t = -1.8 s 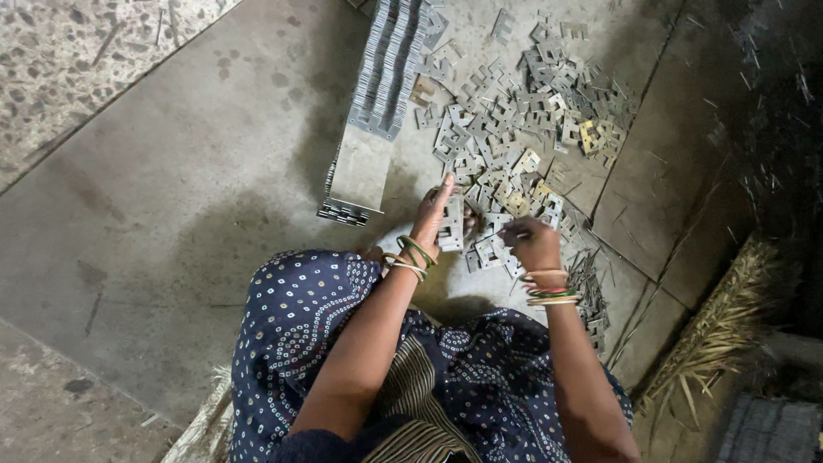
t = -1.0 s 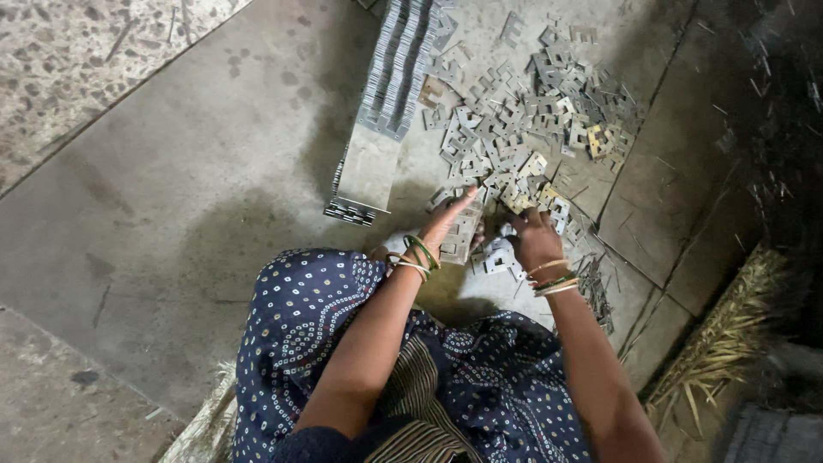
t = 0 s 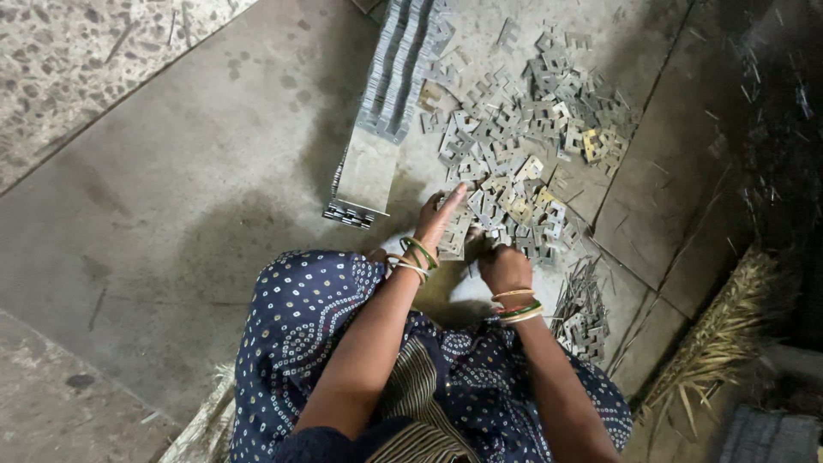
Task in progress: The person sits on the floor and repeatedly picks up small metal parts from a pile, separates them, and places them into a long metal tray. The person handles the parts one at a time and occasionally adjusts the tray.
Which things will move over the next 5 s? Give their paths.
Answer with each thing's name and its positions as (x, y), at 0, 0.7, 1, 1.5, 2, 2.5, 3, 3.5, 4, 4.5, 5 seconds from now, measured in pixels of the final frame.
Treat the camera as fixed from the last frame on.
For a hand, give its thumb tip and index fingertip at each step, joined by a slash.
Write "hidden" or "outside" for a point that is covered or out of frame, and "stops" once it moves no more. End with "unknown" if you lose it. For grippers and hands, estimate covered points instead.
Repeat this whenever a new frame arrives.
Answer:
E-shaped metal plate: hidden hidden hidden hidden hidden hidden hidden hidden (492, 209) (482, 215) (465, 219)
left hand: (463, 190)/(465, 194) (451, 180)/(460, 181) (454, 185)/(461, 188) (468, 199)/(466, 192) (468, 205)/(467, 197) (466, 198)/(469, 192) (468, 208)/(472, 207) (454, 199)/(459, 200) (465, 209)/(457, 196) (464, 213)/(458, 195) (441, 187)/(453, 189)
right hand: (482, 254)/(493, 257) (486, 269)/(478, 254) (496, 244)/(497, 238) (468, 235)/(473, 229) (502, 214)/(514, 207) (519, 218)/(508, 200) (512, 229)/(516, 208) (513, 233)/(512, 215) (511, 213)/(512, 207) (490, 228)/(491, 217) (483, 220)/(482, 223)

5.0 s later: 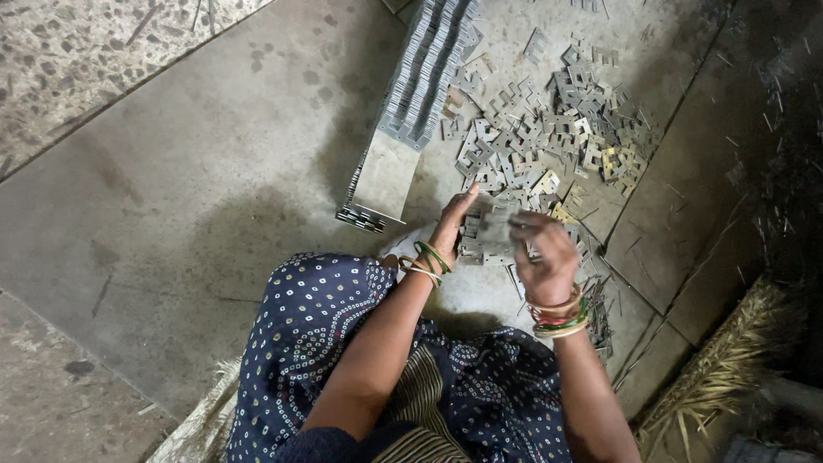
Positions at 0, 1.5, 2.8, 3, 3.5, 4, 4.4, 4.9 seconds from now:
left hand: (470, 191)/(480, 194) (477, 202)/(479, 195) (476, 200)/(485, 193) (484, 210)/(485, 204) (476, 206)/(475, 203) (478, 204)/(476, 202) (471, 196)/(471, 201) (476, 207)/(474, 206)
right hand: (514, 229)/(514, 232) (493, 228)/(495, 217) (521, 222)/(526, 215) (554, 255)/(566, 245) (550, 264)/(564, 238) (565, 245)/(572, 243) (598, 269)/(598, 262) (518, 246)/(524, 239)

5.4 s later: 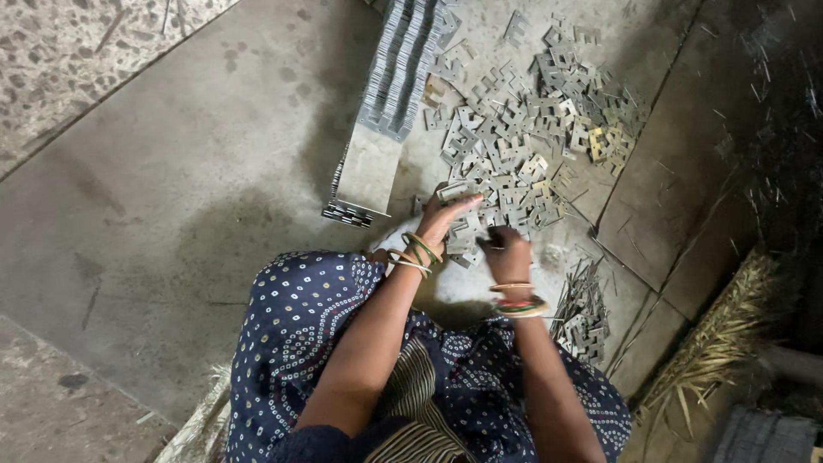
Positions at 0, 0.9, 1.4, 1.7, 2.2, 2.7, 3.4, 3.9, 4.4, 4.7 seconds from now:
left hand: (473, 200)/(476, 191) (478, 201)/(484, 194) (474, 193)/(473, 188) (469, 190)/(467, 188) (460, 186)/(477, 180) (465, 191)/(474, 185) (463, 192)/(469, 183) (467, 195)/(474, 190) (476, 199)/(474, 194) (475, 198)/(483, 197)
right hand: (480, 235)/(489, 223) (511, 221)/(504, 210) (493, 255)/(489, 243) (492, 236)/(493, 226) (491, 207)/(465, 203) (478, 238)/(498, 241) (489, 250)/(502, 241) (490, 251)/(502, 243) (498, 243)/(509, 233) (499, 237)/(502, 232)

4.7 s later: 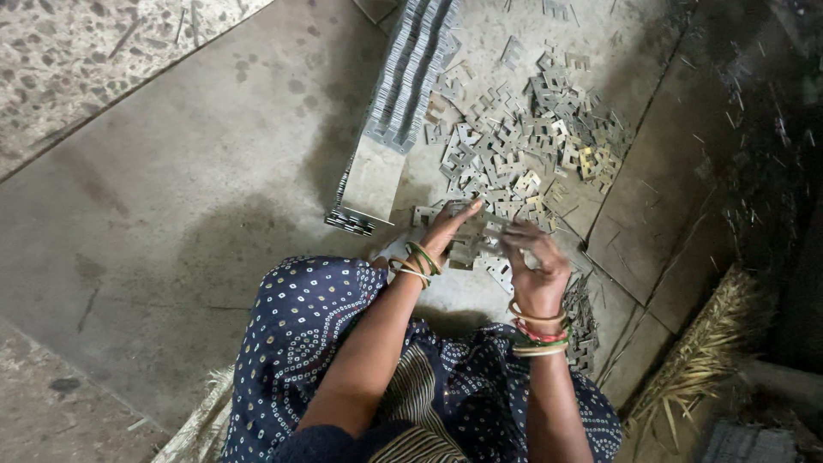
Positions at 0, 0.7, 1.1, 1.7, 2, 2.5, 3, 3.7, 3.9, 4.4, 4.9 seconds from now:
thick stack of E-shaped metal plates: (463, 237) (468, 197) (390, 169) (387, 184) (369, 179) (367, 153) (365, 168) (359, 172) (357, 175) (359, 172) hidden
left hand: (479, 205)/(484, 205) (492, 204)/(472, 156) (376, 199)/(401, 143) (372, 211)/(388, 146) (350, 209)/(337, 118) (353, 169)/(317, 99) (369, 196)/(341, 105) (365, 200)/(333, 112) (353, 191)/(329, 118) (361, 186)/(339, 115) (380, 189)/(352, 129)
right hand: (503, 243)/(506, 237) (506, 250)/(513, 240) (410, 202)/(427, 177) (377, 209)/(391, 155) (377, 208)/(389, 160) (370, 182)/(418, 139) (350, 186)/(400, 128) (342, 193)/(412, 136) (353, 200)/(412, 153) (360, 185)/(393, 148) (447, 233)/(469, 217)

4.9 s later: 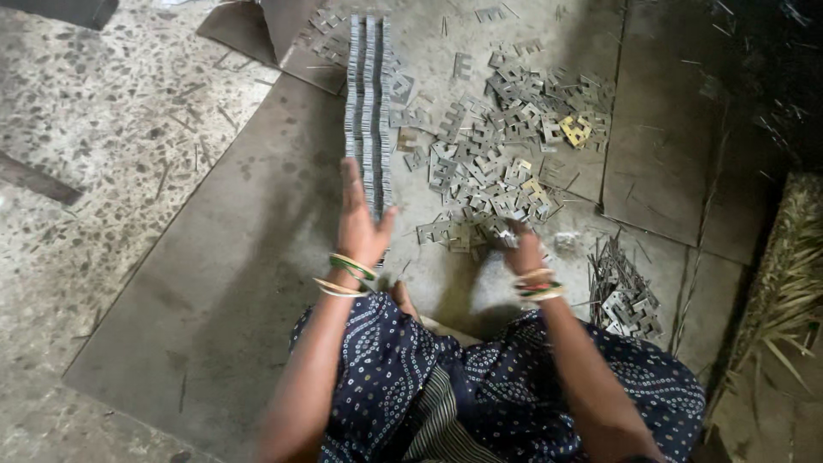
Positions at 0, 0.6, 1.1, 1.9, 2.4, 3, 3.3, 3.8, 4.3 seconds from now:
thin stack of E-shaped metal plates: hidden hidden (439, 231) (429, 220) (440, 229) (455, 235) (456, 243) (464, 253) (464, 259)
left hand: (397, 210)/(350, 162) (435, 237)/(439, 219) (439, 222)/(440, 214) (438, 212)/(423, 195) (449, 209)/(449, 205) (449, 194)/(468, 212) (447, 212)/(459, 215) (474, 228)/(470, 222) (483, 242)/(478, 224)
right hand: (484, 234)/(503, 210) (500, 270)/(486, 239) (503, 255)/(490, 235) (462, 222)/(470, 216) (459, 237)/(455, 216) (488, 248)/(492, 233) (487, 260)/(481, 243) (517, 249)/(519, 236) (529, 277)/(526, 255)

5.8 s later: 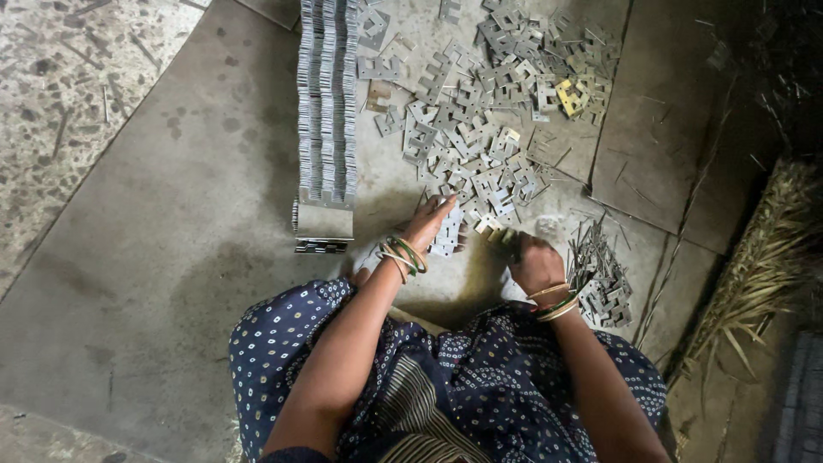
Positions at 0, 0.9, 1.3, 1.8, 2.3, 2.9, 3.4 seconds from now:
thin stack of E-shaped metal plates: (446, 229) (444, 219) (434, 208) stops
left hand: (454, 197)/(456, 198) (439, 180)/(453, 187) (424, 169)/(433, 177) (433, 173)/(428, 174) (405, 162)/(428, 171) (409, 162)/(418, 159) (405, 166)/(426, 169)
right hand: (517, 256)/(522, 240) (513, 207)/(515, 193) (505, 183)/(502, 172) (460, 166)/(459, 150) (467, 200)/(494, 202) (464, 208)/(474, 204) (485, 230)/(496, 220)

